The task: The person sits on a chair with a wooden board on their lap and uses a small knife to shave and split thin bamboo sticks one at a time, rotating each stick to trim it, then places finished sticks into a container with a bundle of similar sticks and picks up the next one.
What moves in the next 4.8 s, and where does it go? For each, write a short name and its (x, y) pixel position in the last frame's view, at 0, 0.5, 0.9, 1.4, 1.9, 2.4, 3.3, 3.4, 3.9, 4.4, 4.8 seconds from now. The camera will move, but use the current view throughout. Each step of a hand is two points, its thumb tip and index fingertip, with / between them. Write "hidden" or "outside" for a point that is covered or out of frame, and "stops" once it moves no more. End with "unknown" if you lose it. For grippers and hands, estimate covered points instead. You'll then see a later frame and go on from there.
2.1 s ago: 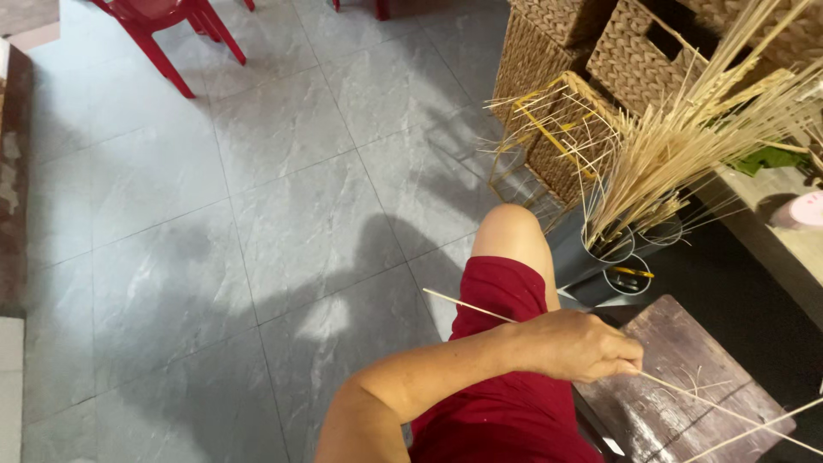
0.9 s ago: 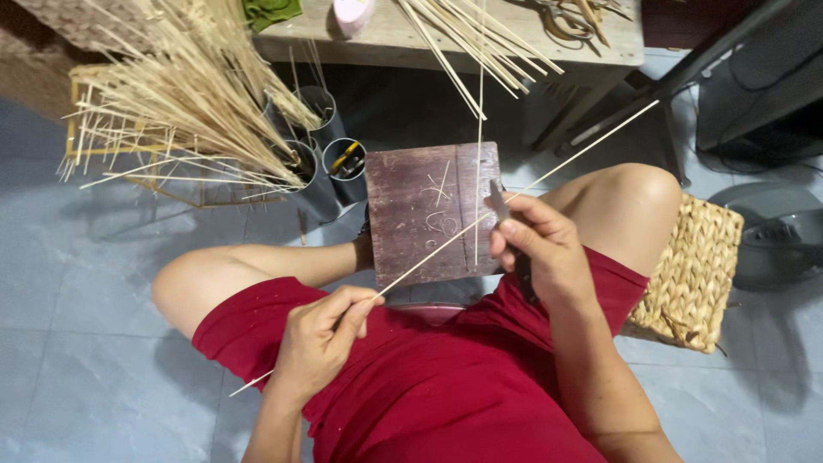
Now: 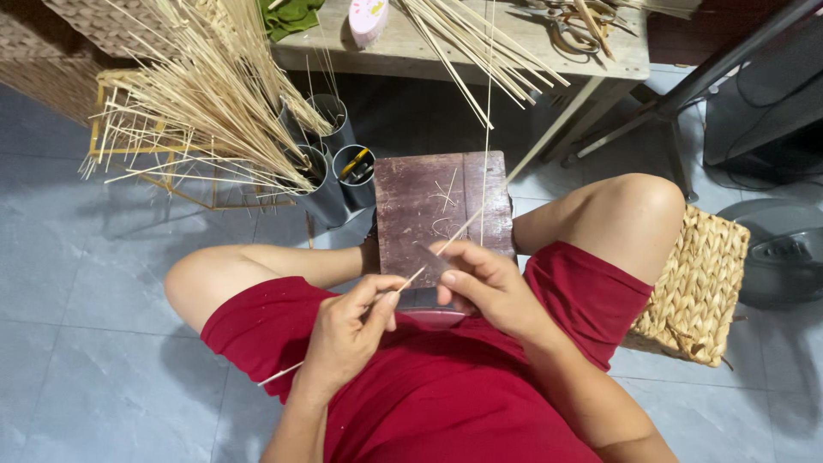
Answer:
small knife with dark handle: (453, 278) (507, 251) (588, 225) (468, 278) (520, 237) (611, 217) (576, 227) (598, 223) (444, 264) (626, 240) (414, 271)
thin bamboo stick: (431, 264) (453, 244) (401, 273) (444, 250) (430, 250) (389, 243) (402, 270) (358, 285) (449, 225) (434, 196) (460, 211)
left hand: (392, 295)/(399, 283) (374, 298)/(377, 291) (336, 307)/(339, 300) (392, 287)/(397, 282) (365, 295)/(370, 289) (340, 289)/(347, 282) (351, 297)/(356, 292) (342, 294)/(347, 289) (408, 269)/(413, 263) (498, 270)/(499, 269) (493, 268)/(491, 269)
right hand: (450, 275)/(433, 247) (503, 236)/(493, 212) (597, 199)/(595, 176) (464, 272)/(448, 242) (516, 222)/(510, 198) (616, 189)/(612, 163) (582, 200)/(576, 180) (605, 196)/(603, 173) (449, 263)/(431, 243) (629, 220)/(624, 193) (428, 283)/(411, 260)

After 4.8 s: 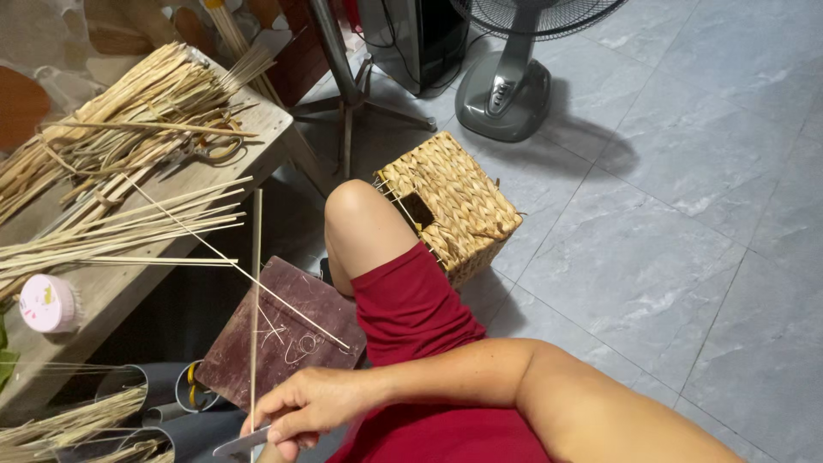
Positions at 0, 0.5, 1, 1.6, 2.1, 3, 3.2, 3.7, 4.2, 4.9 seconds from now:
small knife with dark handle: (255, 441) (331, 303) (329, 342) (299, 388) (293, 404) (341, 259) (315, 312) (282, 322) (281, 333) (331, 322)
thin bamboo stick: (255, 347) (255, 409) outside (249, 416) (262, 427) (262, 368) (236, 345) (265, 355) (264, 395) outside
left hand: (327, 345)/(328, 346) (307, 342)/(308, 349) outside (245, 457)/(249, 439) (257, 451)/(254, 433) (271, 434)/(276, 415) (295, 393)/(300, 377) (294, 390)/(298, 375) (278, 425)/(280, 410) outside
right hand: (274, 435)/(246, 436) (305, 289)/(290, 278) (306, 337)/(288, 338) (278, 385)/(255, 381) (282, 402)/(259, 399) (327, 247)/(307, 235) (305, 310)/(278, 294) (293, 330)/(271, 327) (291, 335)/(268, 331) (311, 313)/(285, 302)

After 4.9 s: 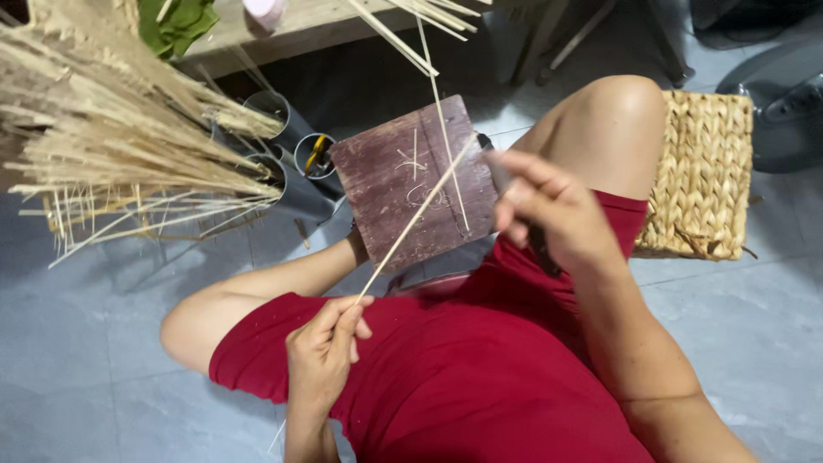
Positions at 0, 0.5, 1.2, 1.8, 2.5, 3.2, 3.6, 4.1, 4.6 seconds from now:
small knife with dark handle: (521, 212) (452, 246) (456, 242) (455, 243) (454, 257) (552, 187) (461, 258) (504, 241) (462, 254)
thin bamboo stick: (368, 288) (375, 297) (391, 289) (398, 297) (379, 306) (370, 314) (381, 313) (375, 320) (374, 318)
left hand: (357, 308)/(366, 298) (379, 305)/(387, 288) (420, 269)/(421, 245) (428, 275)/(428, 254) (407, 273)/(405, 252) (404, 280)/(406, 260) (414, 283)/(417, 264) (403, 290)/(407, 274) (405, 291)/(409, 275)
right hand: (513, 190)/(491, 158) (453, 242)/(429, 217) (455, 242)/(433, 222) (458, 243)/(441, 233) (455, 260)/(452, 205) (544, 172)/(548, 140) (464, 258)/(440, 228) (498, 221)/(478, 201) (461, 251)/(438, 231)

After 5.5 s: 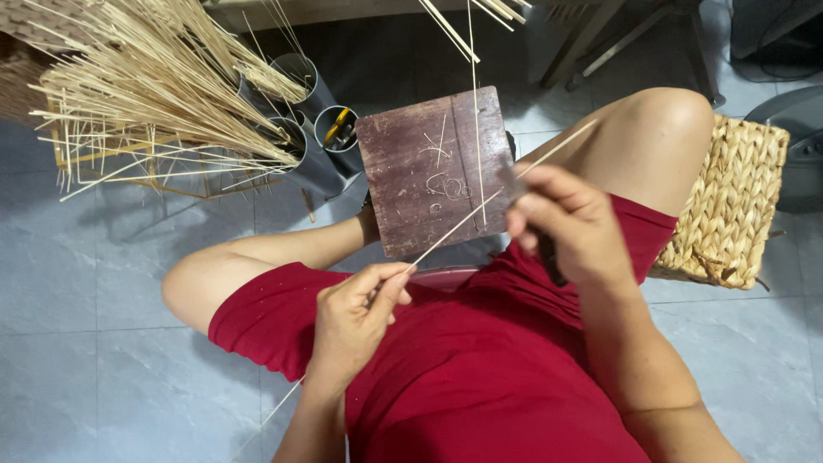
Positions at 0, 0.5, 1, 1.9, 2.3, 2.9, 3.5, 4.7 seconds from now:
small knife with dark handle: (532, 224) (497, 236) (470, 250) (532, 229) (515, 224) (535, 208) (556, 185) (514, 174)
thin bamboo stick: (419, 260) (426, 254) (447, 237) (483, 195) (498, 180) (503, 180) (494, 177) (243, 180)
left hand: (407, 276)/(411, 262) (406, 280)/(411, 271) (419, 270)/(425, 259) (413, 267)/(419, 261) (421, 256)/(427, 251) (418, 261)/(424, 261) (417, 257)/(424, 247) (260, 136)/(255, 127)
right hand: (521, 205)/(505, 176) (492, 222)/(473, 204) (475, 243)/(453, 221) (521, 202)/(502, 173) (501, 212)/(483, 189) (526, 195)/(508, 171) (553, 160)/(541, 140) (506, 158)/(492, 144)

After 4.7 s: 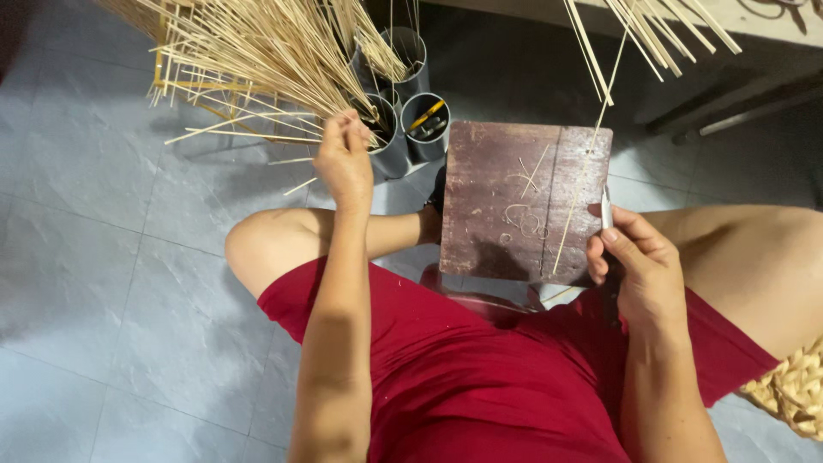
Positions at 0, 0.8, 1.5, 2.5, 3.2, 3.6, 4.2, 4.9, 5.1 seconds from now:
small knife with dark handle: (610, 251) (592, 243) (576, 242) (576, 243) (581, 243) (589, 244) (582, 252) (557, 281) (597, 268)
thin bamboo stick: (332, 172) (357, 153) (374, 107) (344, 153) (332, 166) stops
thin bamboo stick: (598, 126) (598, 126) (598, 126) (598, 126) (598, 126) (599, 122) (618, 199) (540, 240) (513, 262)
left hand: (355, 121)/(352, 110) (395, 152)/(358, 130) (392, 101)/(390, 102) (377, 128)/(369, 122) (552, 192)/(534, 169) (576, 189)/(585, 181) (493, 272)/(503, 266) (475, 286)/(481, 285) (449, 300)/(455, 300)
right hand: (608, 232)/(597, 210) (588, 228)/(577, 213) (570, 228)/(560, 214) (570, 228)/(559, 213) (576, 228)/(565, 213) (586, 229)/(575, 214) (581, 239)/(574, 207) (551, 261)/(540, 239) (596, 249)/(585, 226)

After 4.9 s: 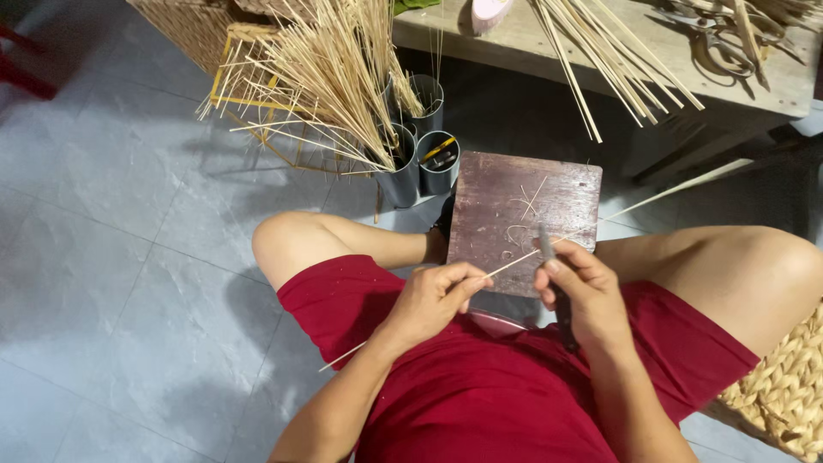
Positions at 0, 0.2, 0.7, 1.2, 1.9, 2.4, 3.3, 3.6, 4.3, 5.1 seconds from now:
small knife with dark handle: (556, 283) (591, 272) (688, 270) (530, 296) (585, 280) (607, 290) (573, 298) (587, 297) (611, 319) (516, 302)
thin bamboo stick: (540, 251) (517, 267) (456, 272) (522, 265) (494, 283) (488, 288) (479, 290) (489, 294) (455, 286) (514, 280)
left hand: (482, 281)/(487, 283) (458, 292)/(464, 295) (412, 294)/(419, 296) (473, 292)/(478, 290) (441, 301)/(446, 300) (416, 309)/(426, 303) (419, 309)/(428, 300) (429, 309)/(434, 304) (413, 300)/(421, 296) (462, 301)/(471, 294)
right hand: (550, 264)/(540, 246) (589, 255)/(580, 236) (697, 245)/(694, 225) (523, 284)/(509, 264) (582, 265)/(573, 245) (610, 265)/(599, 248) (571, 280)/(561, 255) (587, 279)/(574, 257) (615, 280)/(612, 241) (523, 296)/(509, 271)

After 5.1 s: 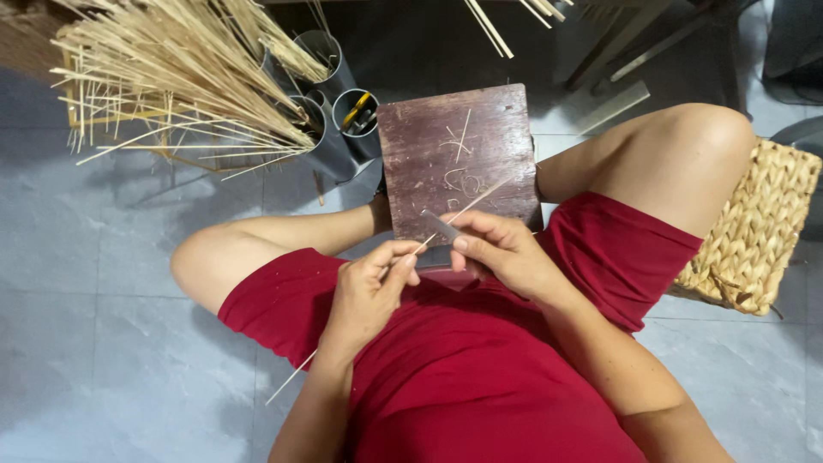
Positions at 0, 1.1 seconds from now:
thin bamboo stick: (444, 226) (464, 212)
left hand: (408, 261)/(417, 250) (433, 244)/(436, 242)

